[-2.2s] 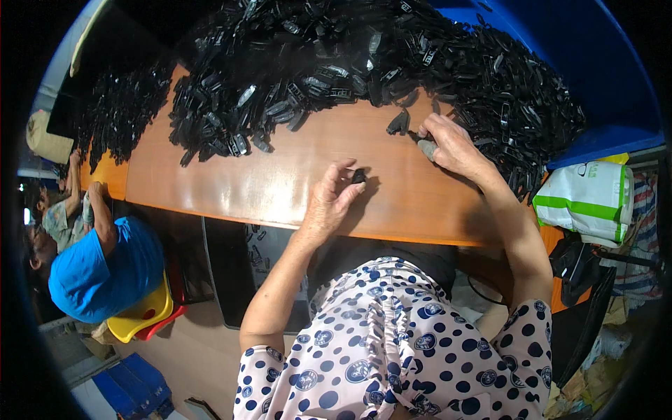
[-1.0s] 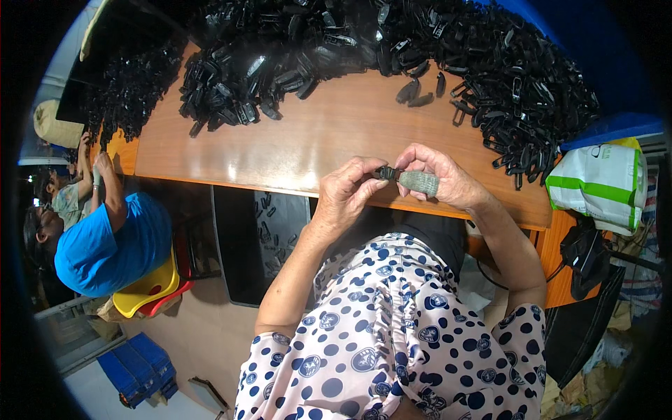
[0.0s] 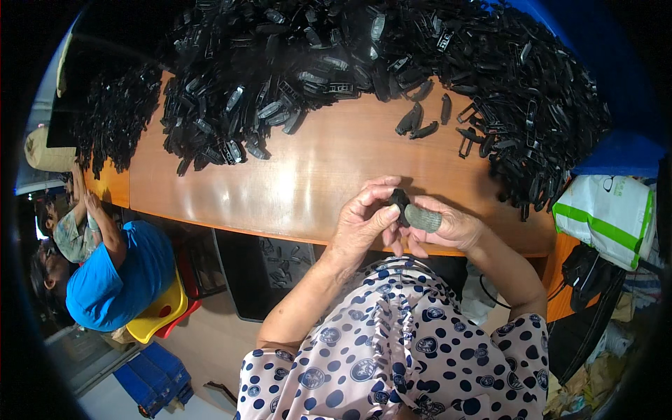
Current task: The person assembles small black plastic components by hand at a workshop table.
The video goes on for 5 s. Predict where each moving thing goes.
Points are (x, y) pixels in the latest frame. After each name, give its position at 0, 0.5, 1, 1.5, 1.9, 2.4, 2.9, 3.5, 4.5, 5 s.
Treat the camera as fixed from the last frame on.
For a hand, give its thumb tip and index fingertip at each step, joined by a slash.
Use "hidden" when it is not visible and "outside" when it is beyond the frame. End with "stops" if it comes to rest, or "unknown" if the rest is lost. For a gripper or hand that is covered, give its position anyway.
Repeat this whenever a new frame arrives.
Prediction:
black plastic clip body: (398, 199) (400, 170) (374, 149) hidden hidden hidden hidden hidden hidden hidden
black plastic loop frame: (404, 213) (406, 175) hidden hidden hidden hidden hidden hidden hidden hidden
black plastic clip body: (425, 131) (425, 131) (425, 131) (387, 125) (392, 182) (401, 224) (408, 217) hidden hidden hidden
black plastic loop frame: hidden hidden hidden (425, 125) (411, 186) (410, 219) (416, 233) hidden hidden hidden
black plastic clip body: hidden hidden hidden hidden hidden hidden hidden (288, 118) (375, 187) (388, 219)
black plastic loop frame: hidden hidden hidden hidden hidden hidden hidden (416, 114) (403, 191) (404, 224)
left hand: (397, 212)/(397, 194) (402, 167)/(417, 175) (387, 145)/(391, 148) (392, 129)/(386, 119) (395, 191)/(395, 169) (401, 227)/(402, 212) (407, 233)/(413, 214) (286, 138)/(293, 123) (370, 198)/(367, 182) (392, 228)/(389, 213)
right hand: (417, 220)/(379, 216) (407, 183)/(394, 200) (413, 187)/(419, 157) (429, 137)/(432, 117) (425, 190)/(413, 179) (419, 226)/(415, 215) (436, 232)/(387, 219) (427, 119)/(419, 101) (415, 197)/(406, 186) (420, 229)/(410, 212)

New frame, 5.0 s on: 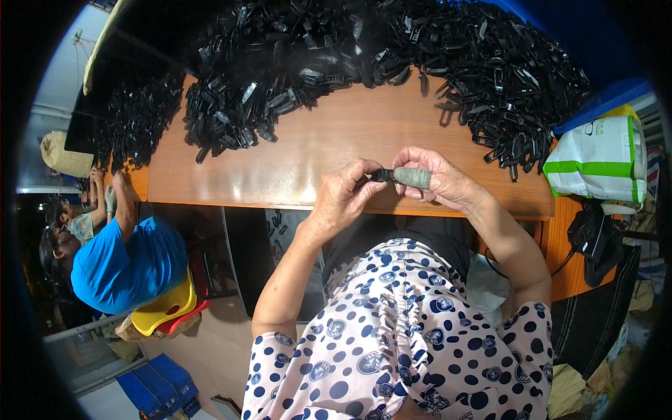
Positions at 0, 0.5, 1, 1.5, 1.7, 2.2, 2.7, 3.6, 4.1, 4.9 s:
black plastic clip body: (377, 175) (361, 194) (301, 235) (251, 217) hidden hidden hidden hidden hidden hidden
black plastic loop frame: (390, 175) (378, 191) (309, 239) (255, 218) hidden hidden hidden hidden hidden hidden
black plastic clip body: hidden (261, 135) (261, 135) (261, 135) (261, 135) (255, 130) (334, 152) (379, 167) (381, 177) (380, 160)
black plastic loop frame: hidden hidden hidden hidden hidden (411, 88) (374, 147) (395, 163) (393, 175) (391, 173)
left hand: (381, 184)/(377, 171) (377, 201)/(375, 183) (307, 241)/(307, 229) (260, 222)/(247, 211) (271, 141)/(257, 131) (264, 144)/(257, 140) (336, 166)/(330, 154) (383, 177)/(383, 158) (381, 187)/(384, 165) (385, 178)/(388, 161)
right hand: (404, 176)/(395, 167) (384, 186)/(368, 186) (304, 238)/(305, 254) (353, 187)/(348, 162) (422, 93)/(432, 83) (415, 91)/(413, 81) (373, 127)/(376, 120) (408, 162)/(401, 157) (402, 177)/(402, 170) (397, 162)/(375, 173)

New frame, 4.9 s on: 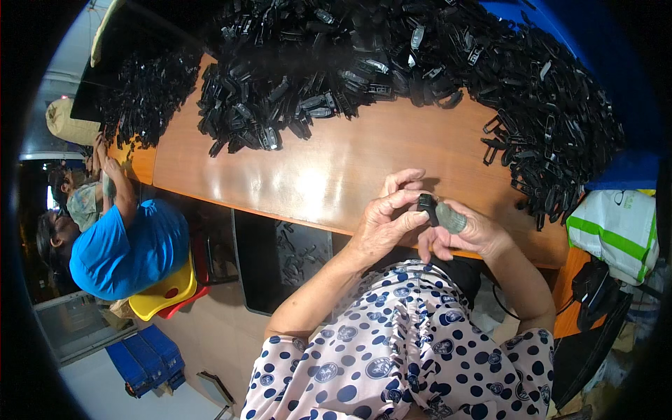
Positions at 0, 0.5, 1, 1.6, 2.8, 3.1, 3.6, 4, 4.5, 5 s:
black plastic clip body: hidden hidden (340, 102) (399, 175) (406, 210) (395, 200) hidden hidden hidden hidden
black plastic loop frame: hidden hidden (481, 143) (430, 172) (426, 212) (408, 199) hidden hidden hidden hidden
black plastic clip body: hidden hidden hidden hidden hidden hidden hidden (307, 121) (413, 194) (418, 209)
black plastic loop frame: hidden hidden hidden (477, 152) (477, 152) (477, 152) (471, 144) (457, 159) (428, 201) (427, 209)
left hand: (426, 220)/(432, 200) (369, 133)/(374, 135) (349, 111)/(331, 107) (406, 186)/(398, 165) (420, 224)/(418, 209) (408, 204)/(415, 192) (285, 131)/(274, 130) (313, 135)/(304, 125) (414, 202)/(406, 198) (421, 214)/(418, 204)
right hand: (442, 207)/(413, 207) (447, 195)/(450, 168) (493, 145)/(487, 131) (439, 178)/(432, 165) (435, 213)/(420, 204) (416, 206)/(397, 203) (475, 150)/(482, 140) (462, 173)/(461, 161) (440, 203)/(436, 193) (436, 214)/(436, 203)

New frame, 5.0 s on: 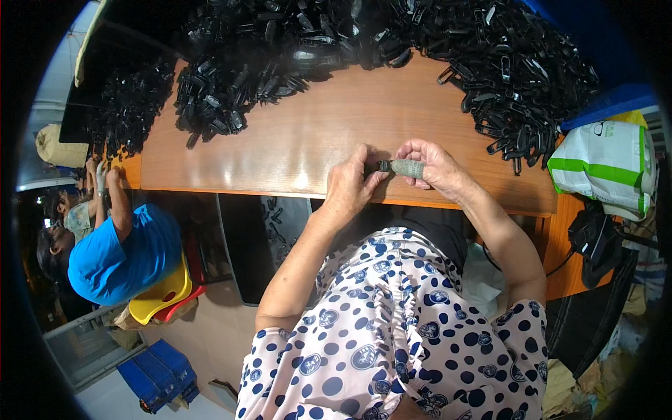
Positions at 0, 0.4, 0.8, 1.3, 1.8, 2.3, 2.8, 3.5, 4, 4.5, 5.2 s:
black plastic clip body: (380, 166) (380, 171) (319, 213) hidden hidden hidden hidden hidden hidden hidden hidden
black plastic loop frame: (390, 166) (388, 171) (331, 212) hidden hidden hidden hidden hidden hidden hidden hidden
black plastic clip body: hidden hidden hidden hidden hidden hidden hidden (328, 137) (357, 141) (370, 155) (368, 156)
black plastic loop frame: hidden hidden hidden hidden hidden hidden (439, 72) (380, 129) (375, 138) (383, 153) (377, 164)
left hand: (384, 171)/(379, 161) (386, 179)/(385, 165) (334, 220)/(336, 208) (240, 208)/(219, 185) (209, 109)/(200, 106) (271, 85)/(247, 84) (272, 115)/(268, 111) (325, 133)/(320, 114) (362, 153)/(361, 131) (372, 166)/(372, 146) (370, 163)/(376, 145)
right hand: (399, 168)/(398, 159) (397, 171)/(396, 164) (334, 212)/(321, 221) (285, 232)/(291, 212) (337, 180)/(335, 172) (432, 119)/(427, 101) (453, 74)/(443, 65) (389, 139)/(385, 124) (394, 135)/(391, 129) (392, 149)/(391, 144) (395, 159)/(362, 163)

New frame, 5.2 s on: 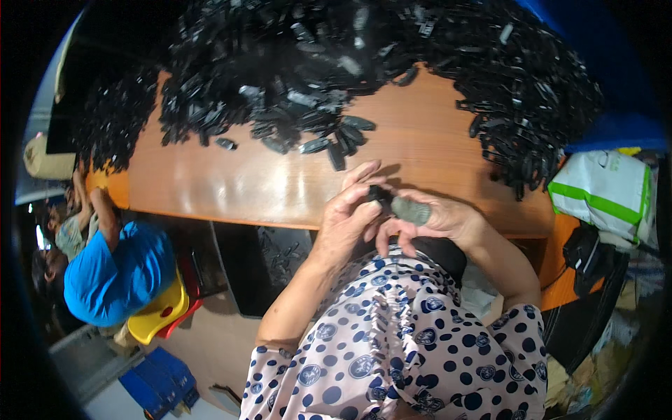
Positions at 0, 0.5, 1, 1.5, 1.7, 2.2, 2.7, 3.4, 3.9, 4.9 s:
black plastic clip body: (336, 156) (336, 156) (336, 153) (363, 177) (373, 184) (376, 195) (384, 200) (384, 199) hidden hidden
black plastic loop frame: hidden hidden hidden (390, 175) (389, 181) (388, 192) (394, 200) (389, 207) hidden hidden
black plastic clip body: hidden hidden hidden (347, 147) (347, 147) (347, 147) (347, 147) (347, 147) (347, 147) (373, 186)
left hand: (379, 203)/(383, 179) (326, 171)/(326, 170) (338, 158)/(328, 155) (365, 187)/(359, 171) (375, 192)/(369, 177) (378, 202)/(373, 188) (390, 214)/(384, 200) (386, 205)/(394, 199) (342, 166)/(343, 158) (375, 196)/(372, 180)
right hand: (406, 201)/(368, 200) (444, 164)/(440, 138) (456, 110)/(449, 98) (410, 170)/(410, 156) (406, 176)/(405, 165) (402, 190)/(398, 181) (400, 198)/(392, 195) (396, 209)/(380, 222) (465, 155)/(461, 133) (405, 196)/(403, 177)

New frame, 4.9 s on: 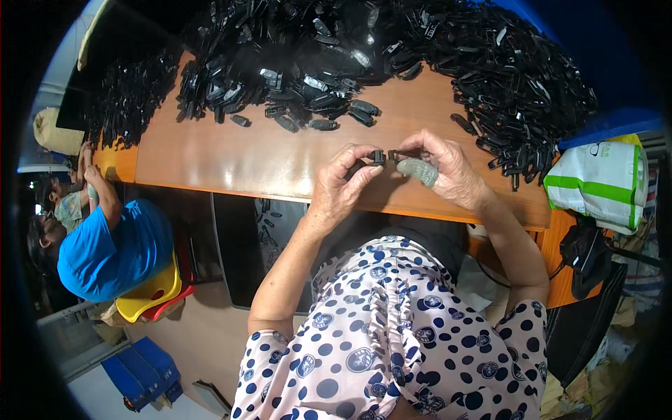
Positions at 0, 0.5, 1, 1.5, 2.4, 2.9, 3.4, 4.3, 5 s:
black plastic clip body: (376, 157) (373, 171) (357, 184) (318, 216) hidden hidden hidden hidden hidden
black plastic loop frame: (396, 155) (384, 171) (371, 186) (324, 221) hidden hidden hidden hidden hidden
black plastic clip body: (324, 125) (324, 125) (324, 125) (324, 125) (329, 127) (355, 152) (363, 162) (369, 165) (378, 182)
black plastic loop frame: (463, 124) (463, 124) (463, 124) (463, 124) (445, 124) (399, 163) (371, 156) (383, 160) (387, 181)
left hand: (378, 167)/(375, 153) (373, 178)/(374, 164) (366, 197)/(365, 182) (326, 225)/(331, 215) (318, 136)/(315, 128) (362, 165)/(358, 146) (367, 172)/(364, 155) (370, 175)/(368, 160) (372, 190)/(379, 175)
right hand: (405, 164)/(404, 148) (397, 174)/(394, 164) (378, 187)/(364, 188) (323, 225)/(324, 240) (444, 130)/(450, 123) (402, 138)/(400, 133) (388, 149)/(384, 143) (400, 156)/(398, 150) (398, 181)/(399, 176)

